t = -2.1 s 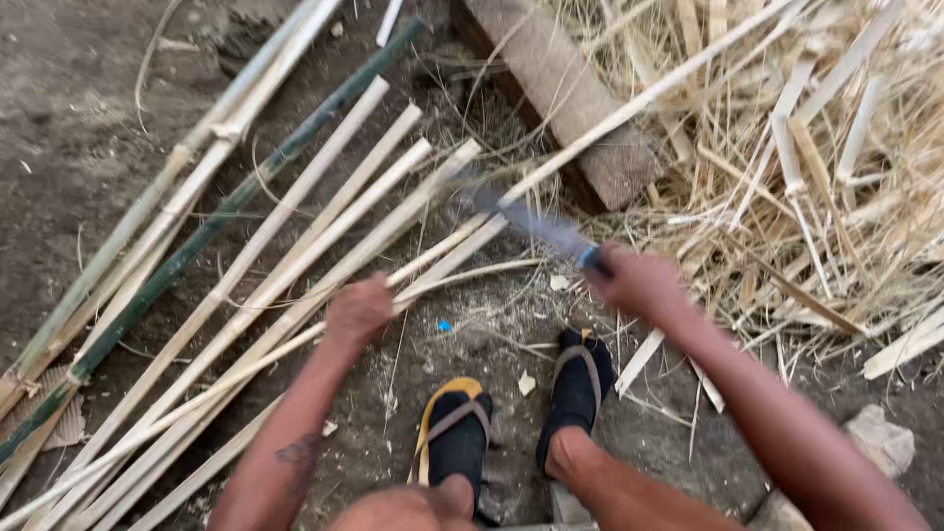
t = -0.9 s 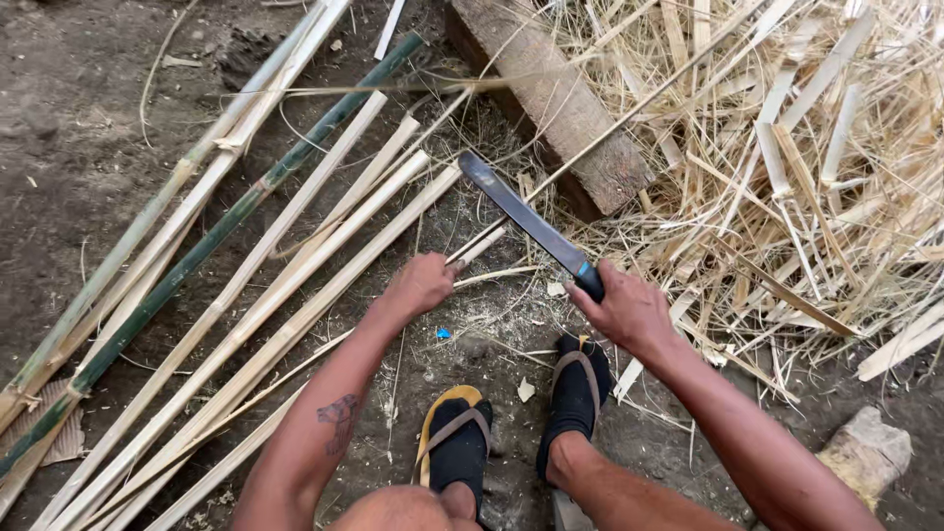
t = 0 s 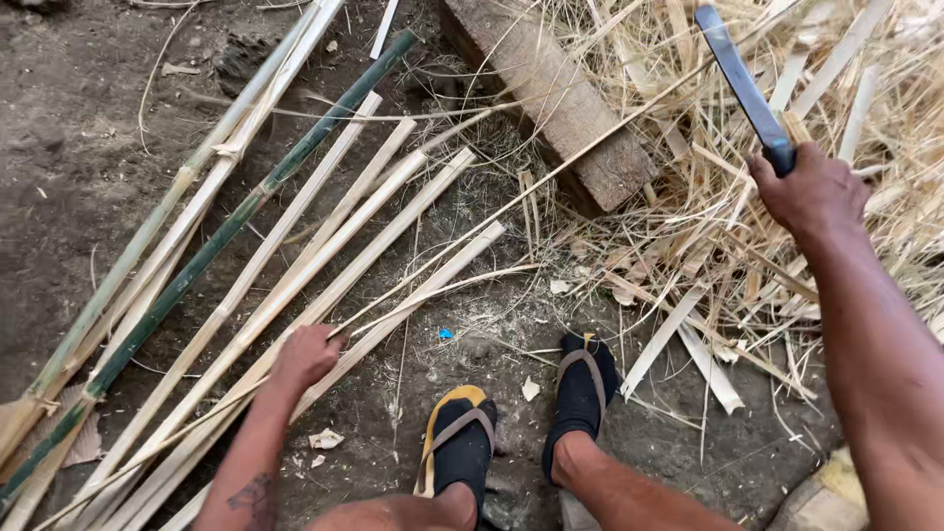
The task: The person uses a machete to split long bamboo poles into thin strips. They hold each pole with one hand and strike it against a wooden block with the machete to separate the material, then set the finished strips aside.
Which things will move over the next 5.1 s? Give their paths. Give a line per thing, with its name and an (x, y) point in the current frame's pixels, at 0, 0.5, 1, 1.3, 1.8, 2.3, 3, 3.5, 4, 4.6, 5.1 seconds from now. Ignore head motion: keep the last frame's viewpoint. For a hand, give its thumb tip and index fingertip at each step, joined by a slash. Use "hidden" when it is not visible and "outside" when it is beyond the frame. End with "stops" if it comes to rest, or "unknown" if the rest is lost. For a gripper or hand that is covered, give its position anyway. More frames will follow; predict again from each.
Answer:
machete with blue-banded handle: (745, 90) (510, 259) (575, 176) (508, 264) (528, 224) (501, 263) (660, 131) (550, 206) (510, 227) (588, 179) (524, 241)
long thin bamboo strip: (381, 299) (455, 258) (429, 271) (425, 280) (453, 263) (447, 267) (449, 257) (457, 252) (414, 267) (454, 230) (463, 252)
left hand: (347, 332)/(336, 344) (454, 272)/(446, 276) (434, 278)/(424, 303) (414, 284)/(402, 314) (438, 278)/(435, 284) (449, 271)/(437, 283) (433, 272)/(426, 276) (454, 259)/(443, 273) (414, 285)/(389, 307) (493, 223)/(485, 229) (457, 255)/(448, 268)
right hand: (727, 172)/(755, 183) (560, 309)/(591, 301) (608, 257)/(634, 254) (584, 285)/(610, 276) (577, 281)/(601, 278) (556, 308)/(585, 297) (670, 204)/(697, 216) (608, 265)/(634, 263) (580, 276)/(605, 272) (605, 256)/(633, 265) (595, 272)/(622, 268)

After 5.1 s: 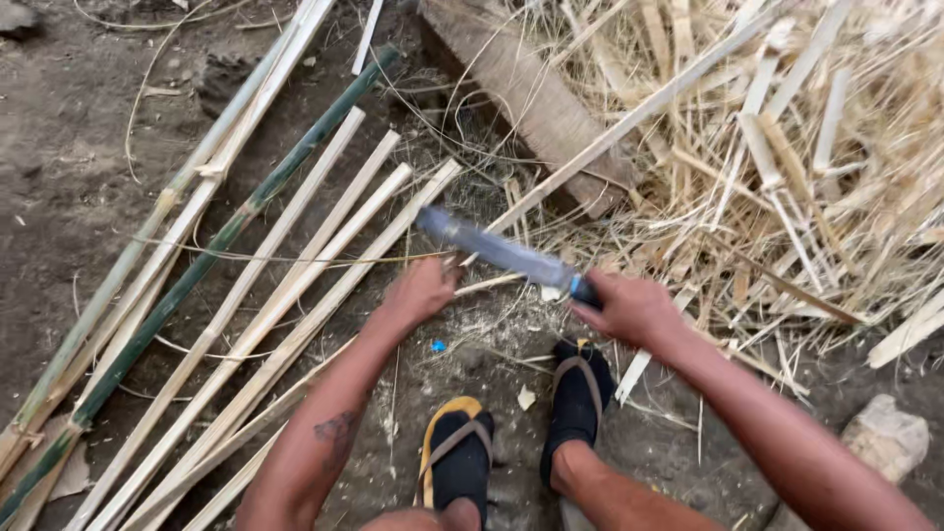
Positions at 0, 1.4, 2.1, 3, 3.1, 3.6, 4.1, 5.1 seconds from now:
machete with blue-banded handle: (509, 255) (567, 179) (526, 218) (678, 102) (654, 111) (713, 118) (556, 234) (506, 267)
long thin bamboo strip: (450, 268) (399, 275) (421, 271) (388, 288) (390, 284) (413, 266) (451, 280) (468, 268)
left hand: (444, 272)/(436, 285) (386, 291)/(378, 300) (409, 278)/(405, 294) (348, 327)/(332, 341) (354, 320)/(338, 328) (361, 319)/(343, 325) (436, 294)/(426, 308) (460, 285)/(451, 298)
right hand: (580, 283)/(606, 278) (595, 255)/(620, 259) (551, 298)/(583, 298) (680, 180)/(706, 187) (661, 191)/(686, 199) (704, 196)/(734, 207) (593, 299)/(623, 282) (562, 311)/(589, 301)

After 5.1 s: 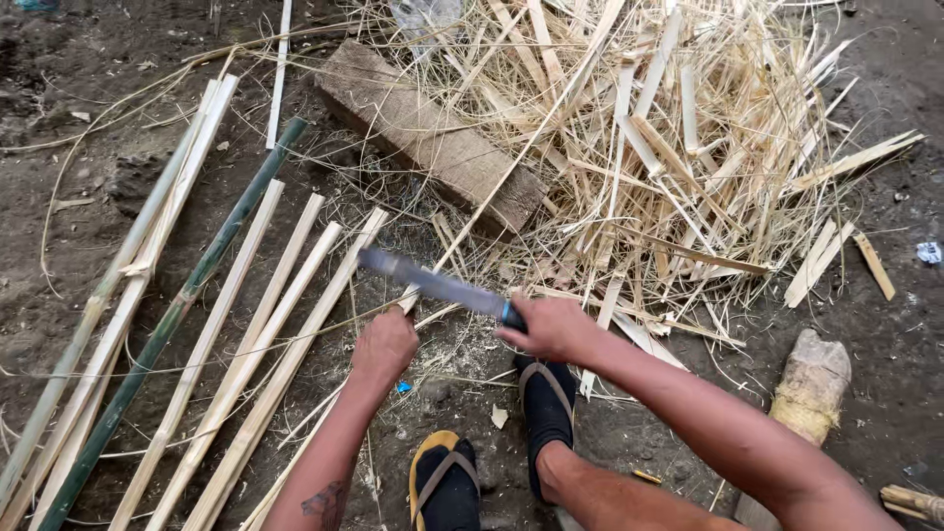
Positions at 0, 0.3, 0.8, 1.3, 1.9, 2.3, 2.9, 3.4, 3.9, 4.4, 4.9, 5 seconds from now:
machete with blue-banded handle: (444, 288) (511, 192) (525, 170) (510, 177) (423, 278) (488, 201) (451, 276) (445, 299) (538, 184) (491, 222) (529, 197) (519, 207)
long thin bamboo strip: (410, 298) (401, 314) (368, 329) (355, 328) (375, 317) (349, 336) (388, 309) (359, 348) (385, 321) (371, 333) (370, 341) (373, 333)
left hand: (406, 316)/(401, 330) (389, 335)/(381, 354) (347, 358)/(337, 368) (317, 380)/(311, 389) (383, 325)/(377, 335) (359, 343)/(348, 353) (406, 292)/(405, 306) (347, 364)/(337, 381) (403, 310)/(401, 319) (388, 327)/(383, 335) (394, 325)/(385, 330) (400, 305)/(397, 308)
right hand: (505, 316)/(529, 300) (533, 263)/(559, 264) (555, 229)/(579, 230) (553, 245)/(569, 235) (483, 328)/(506, 311) (530, 269)/(552, 267) (516, 305)/(539, 294) (516, 311)/(535, 299) (560, 256)/(587, 257) (527, 288)/(553, 281) (558, 259)/(584, 258) (542, 278)/(569, 278)

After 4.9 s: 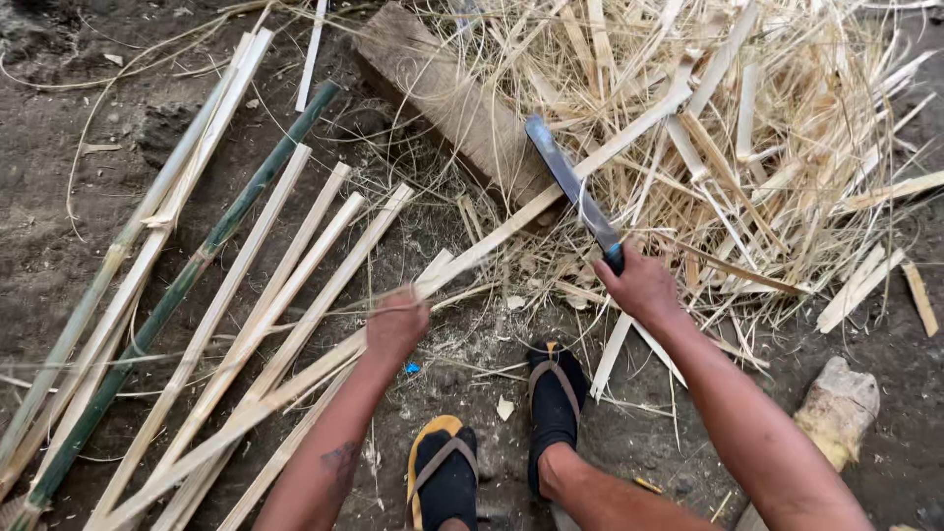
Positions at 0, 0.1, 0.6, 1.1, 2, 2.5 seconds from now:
machete with blue-banded handle: (575, 192) (563, 200) (632, 164) (605, 149) (532, 186) (678, 104)
long thin bamboo strip: (394, 316) (398, 308) (378, 318) (373, 331) (368, 338) (324, 403)
left hand: (419, 303)/(409, 307) (428, 284)/(424, 286) (440, 280)/(439, 286) (464, 274)/(464, 279) (419, 300)/(415, 309) (369, 359)/(364, 362)
right hand: (596, 260)/(623, 262) (577, 277)/(603, 280) (648, 229)/(673, 233) (619, 222)/(647, 228) (562, 261)/(589, 262) (664, 187)/(693, 197)

